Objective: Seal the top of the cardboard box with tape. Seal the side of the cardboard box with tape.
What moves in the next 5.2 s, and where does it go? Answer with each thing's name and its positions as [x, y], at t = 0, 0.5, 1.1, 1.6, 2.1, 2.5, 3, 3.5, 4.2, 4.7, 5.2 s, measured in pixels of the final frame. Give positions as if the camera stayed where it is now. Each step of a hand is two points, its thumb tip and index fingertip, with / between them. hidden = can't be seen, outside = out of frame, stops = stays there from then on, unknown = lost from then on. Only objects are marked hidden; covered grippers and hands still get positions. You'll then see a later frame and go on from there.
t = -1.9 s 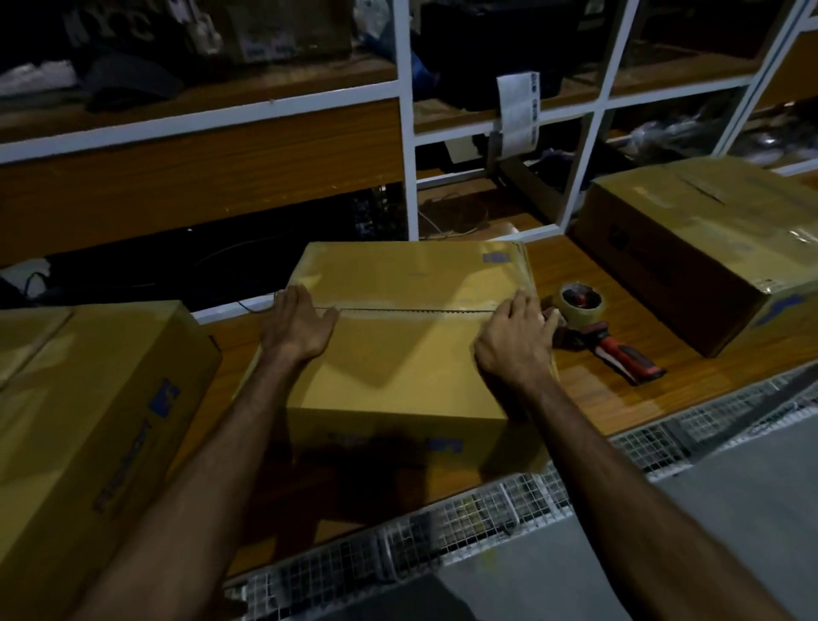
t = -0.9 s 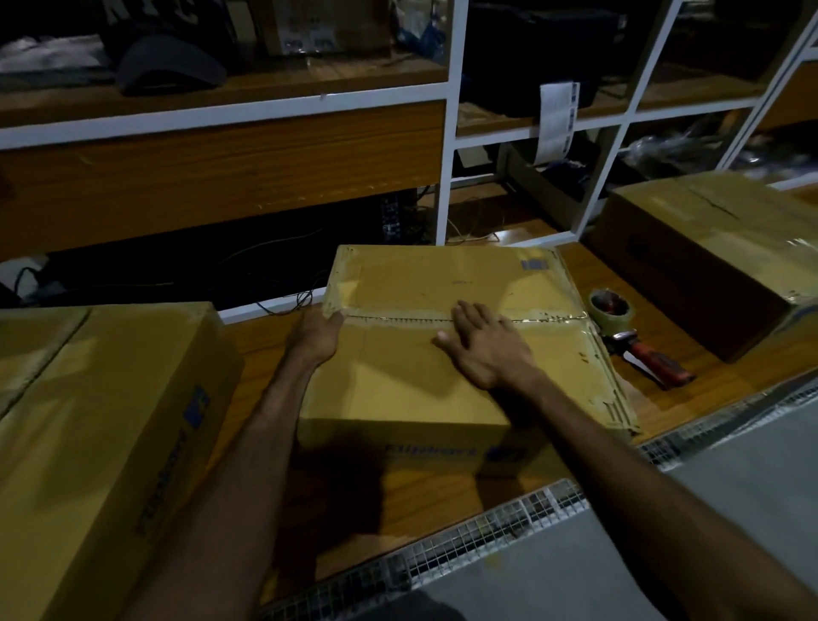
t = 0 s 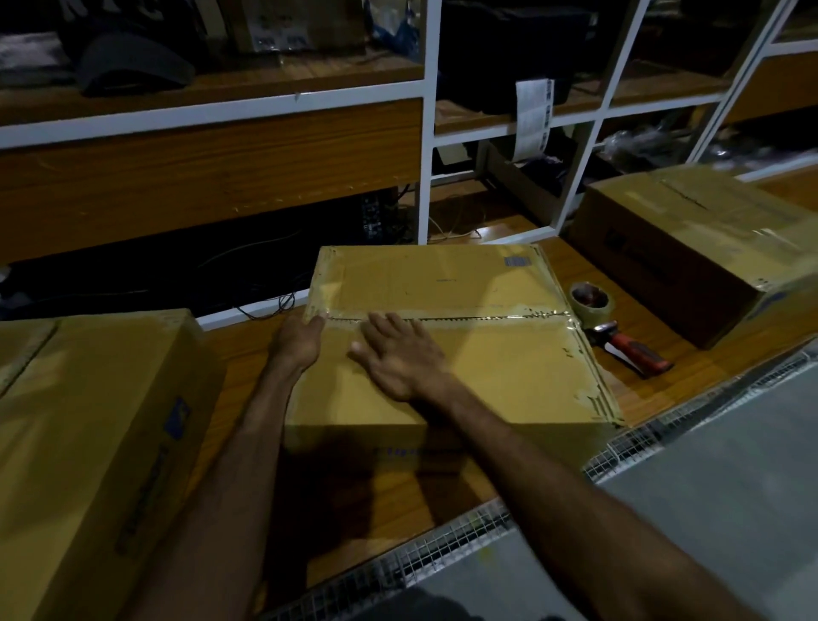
red and black tape dispenser with clear tape roll: [605, 325] [605, 325] [605, 325] [605, 325] [605, 325] [598, 320] [584, 316] [592, 265] [585, 231] [524, 234] [444, 280]
left hand: [322, 310]/[311, 322] [318, 310]/[309, 337] [622, 368]/[567, 322] [512, 465]/[517, 395] [435, 472]/[454, 394] [580, 394]/[562, 349] [609, 344]/[589, 315] [612, 282]/[612, 317] [587, 305]/[596, 304] [538, 325]/[557, 337] [444, 381]/[446, 378]
right hand: [355, 342]/[369, 317] [523, 317]/[544, 305] [509, 263]/[509, 260] [565, 313]/[558, 307] [575, 361]/[575, 345] [618, 353]/[612, 335] [607, 353]/[590, 323] [623, 309]/[616, 288] [607, 291]/[609, 262] [550, 301]/[558, 267] [466, 353]/[492, 308]

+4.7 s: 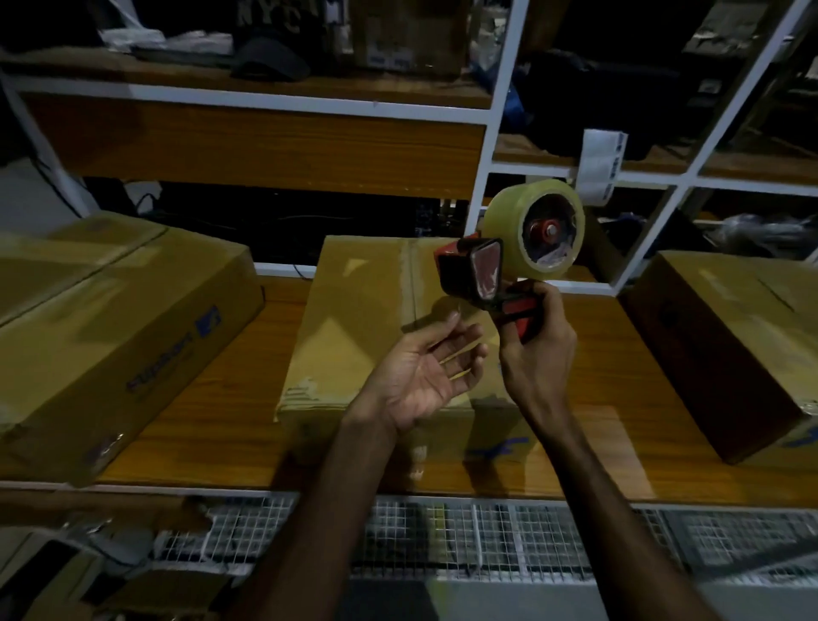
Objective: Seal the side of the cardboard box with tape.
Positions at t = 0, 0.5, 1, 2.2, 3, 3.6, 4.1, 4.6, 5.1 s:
red and black tape dispenser with clear tape roll: [514, 256] [419, 275] [355, 289] [367, 344] [369, 345] [366, 352] [548, 348] [592, 352] [591, 354]
left hand: [463, 322]/[470, 335] [365, 337]/[368, 336] [297, 357]/[290, 358] [292, 419]/[291, 426] [302, 437]/[283, 396] [292, 427]/[297, 400] [292, 427]/[298, 401] [390, 429]/[394, 403] [513, 413]/[507, 396]
right hand: [504, 317]/[519, 288] [413, 336]/[446, 305] [376, 341]/[380, 307] [395, 386]/[398, 353] [399, 390]/[406, 351] [408, 389]/[409, 342] [576, 388]/[575, 352] [597, 395]/[599, 372] [595, 394]/[596, 374]

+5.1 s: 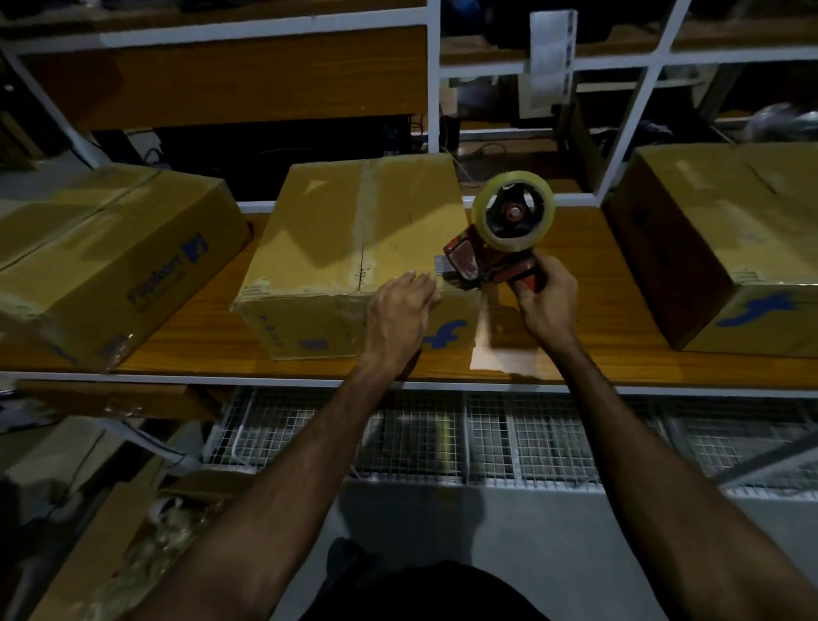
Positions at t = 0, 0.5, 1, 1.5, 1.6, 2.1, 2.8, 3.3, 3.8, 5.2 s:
red and black tape dispenser with clear tape roll: [504, 236] [577, 250] [536, 286] [555, 287] [549, 289] [541, 288] [545, 296] stops
left hand: [431, 295]/[429, 283] [425, 298]/[428, 280] [424, 297]/[425, 277] [429, 298]/[428, 278] [429, 299]/[428, 278] [430, 296]/[429, 280] [429, 296]/[428, 277] [430, 296]/[429, 279] [430, 295]/[429, 278] [418, 312]/[422, 272]
right hand: [514, 277]/[517, 259] [596, 293]/[601, 264] [583, 310]/[573, 271] [575, 324]/[569, 310] [558, 319]/[559, 314] [545, 309]/[550, 310] [490, 287]/[495, 276] [478, 296]/[476, 302] [479, 305]/[480, 295] [470, 299]/[467, 285]

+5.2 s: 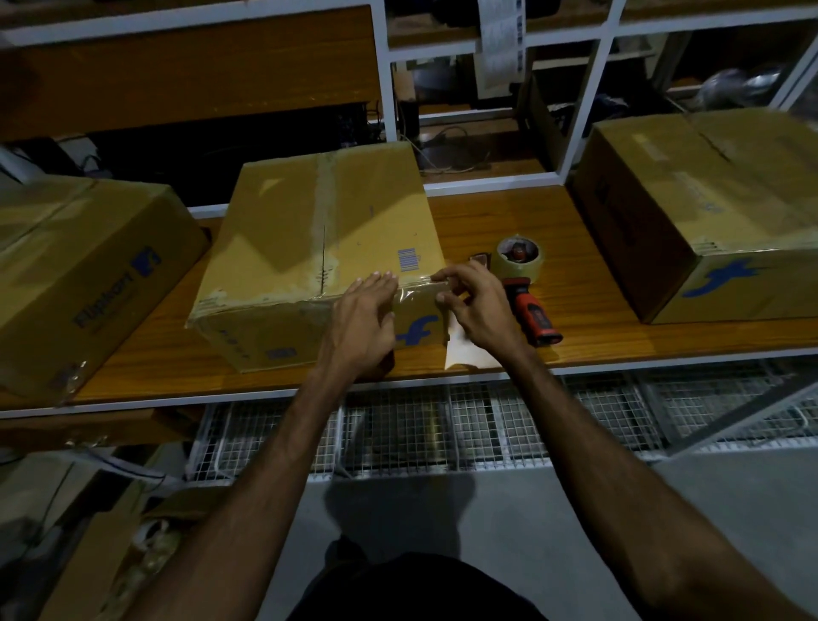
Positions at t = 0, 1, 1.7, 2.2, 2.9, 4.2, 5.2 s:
left hand: [387, 312]/[388, 270] [192, 340]/[192, 305] [212, 335]/[206, 305] [207, 325]/[205, 315] [214, 331]/[201, 318] [203, 317]/[205, 309] [203, 319]/[205, 309]
right hand: [439, 294]/[436, 279] [358, 276]/[339, 271] [304, 287]/[298, 284] [307, 287]/[302, 285] [295, 291]/[299, 284] [313, 300]/[334, 297] [435, 285]/[445, 273]

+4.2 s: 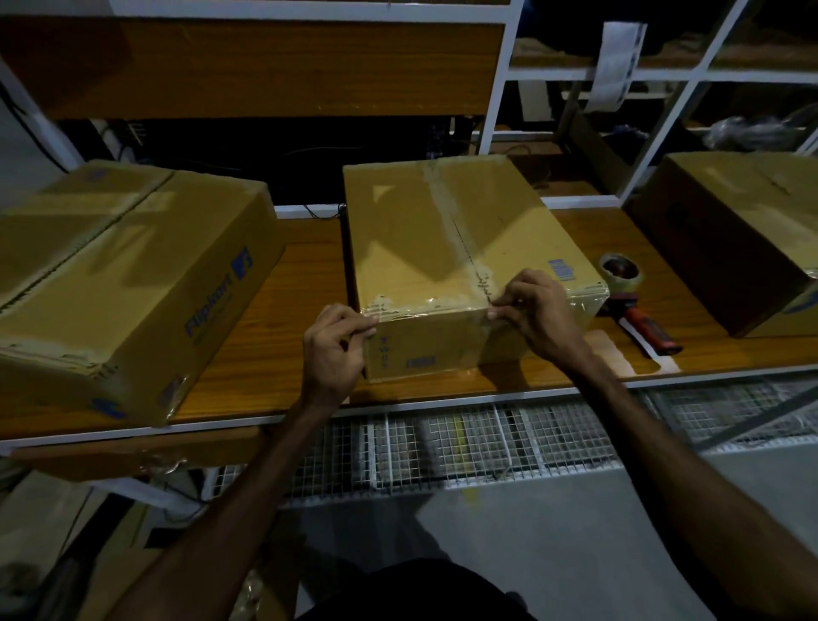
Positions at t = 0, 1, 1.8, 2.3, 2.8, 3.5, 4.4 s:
brown cardboard box with taped seam: [467, 262] [467, 262] [467, 262] [464, 258] [428, 280] [418, 299] [419, 299]
left hand: [366, 326]/[371, 317] [364, 328]/[372, 317] [362, 328]/[368, 314] [405, 339]/[352, 310] [434, 344]/[366, 333] [303, 369]/[286, 340] [404, 381]/[341, 359]
right hand: [488, 311]/[498, 308] [586, 298]/[591, 287] [579, 329]/[579, 322] [579, 267]/[577, 252] [497, 377]/[490, 348] [547, 275]/[554, 270] [519, 284]/[517, 283]

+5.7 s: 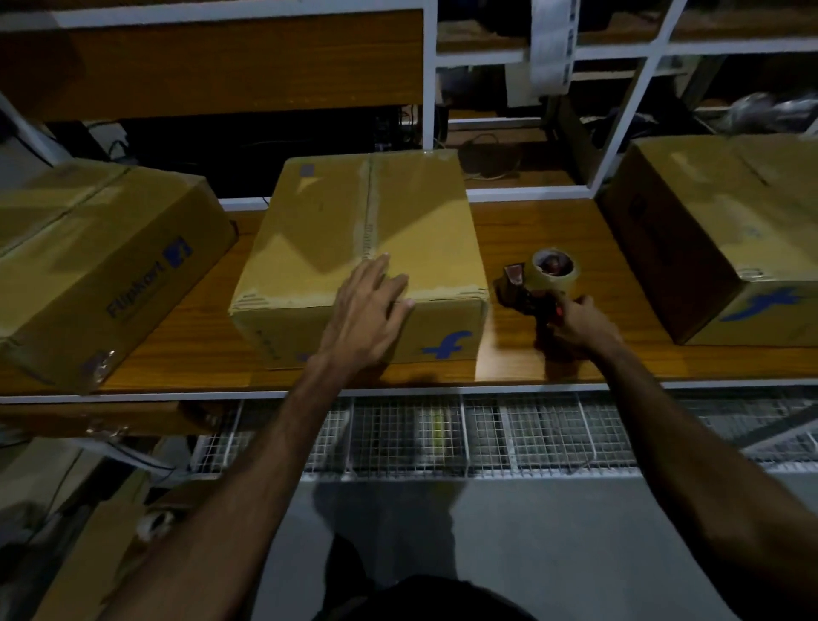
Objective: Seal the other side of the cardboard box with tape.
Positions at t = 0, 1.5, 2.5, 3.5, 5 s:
red and black tape dispenser with clear tape roll: [544, 286] [510, 184] [324, 207] [274, 231] [286, 247]
left hand: [409, 297]/[403, 275] [425, 246]/[438, 256] [269, 282]/[268, 285] [236, 331]/[231, 341] [254, 321]/[249, 306]
right hand: [548, 322]/[550, 291] [493, 249]/[494, 224] [348, 269]/[332, 236] [299, 280]/[286, 247] [311, 293]/[303, 262]

